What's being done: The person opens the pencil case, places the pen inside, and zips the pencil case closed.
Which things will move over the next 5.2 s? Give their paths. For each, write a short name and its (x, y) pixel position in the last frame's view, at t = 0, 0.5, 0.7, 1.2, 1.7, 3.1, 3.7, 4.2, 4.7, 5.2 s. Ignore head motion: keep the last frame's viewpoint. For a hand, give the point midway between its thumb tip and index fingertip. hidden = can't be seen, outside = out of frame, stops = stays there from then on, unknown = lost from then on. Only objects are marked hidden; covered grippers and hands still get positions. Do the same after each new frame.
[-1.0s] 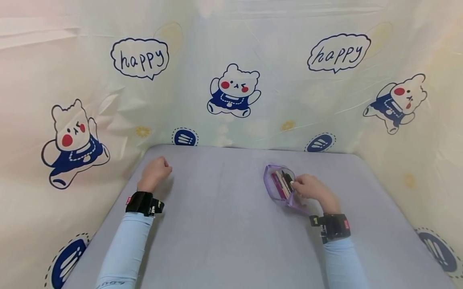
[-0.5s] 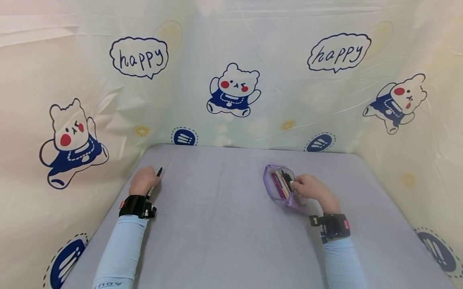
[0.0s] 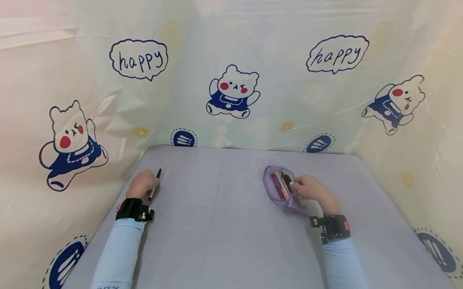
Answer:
black and white pen: (154, 186) (166, 178) (171, 176) (186, 177) (198, 178) (251, 186) (269, 184) (281, 185) (283, 189) hidden
left hand: (148, 185) (159, 175) (164, 173) (178, 174) (191, 175) (245, 184) (262, 184) (274, 182) (275, 185) (269, 198)

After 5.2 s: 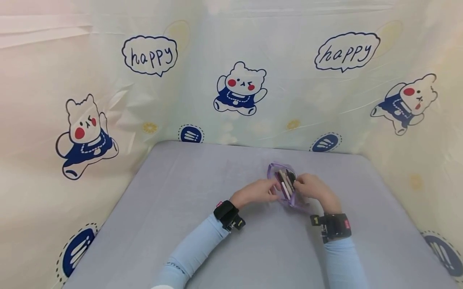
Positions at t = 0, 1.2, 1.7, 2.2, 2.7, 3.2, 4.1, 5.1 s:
left hand: (273, 195) (276, 207) (271, 206) (270, 208) (269, 207) (270, 205) (260, 181) (258, 163)
right hand: (290, 188) (285, 190) (280, 201) (284, 210) (282, 213) (280, 214) (276, 217) (272, 221)

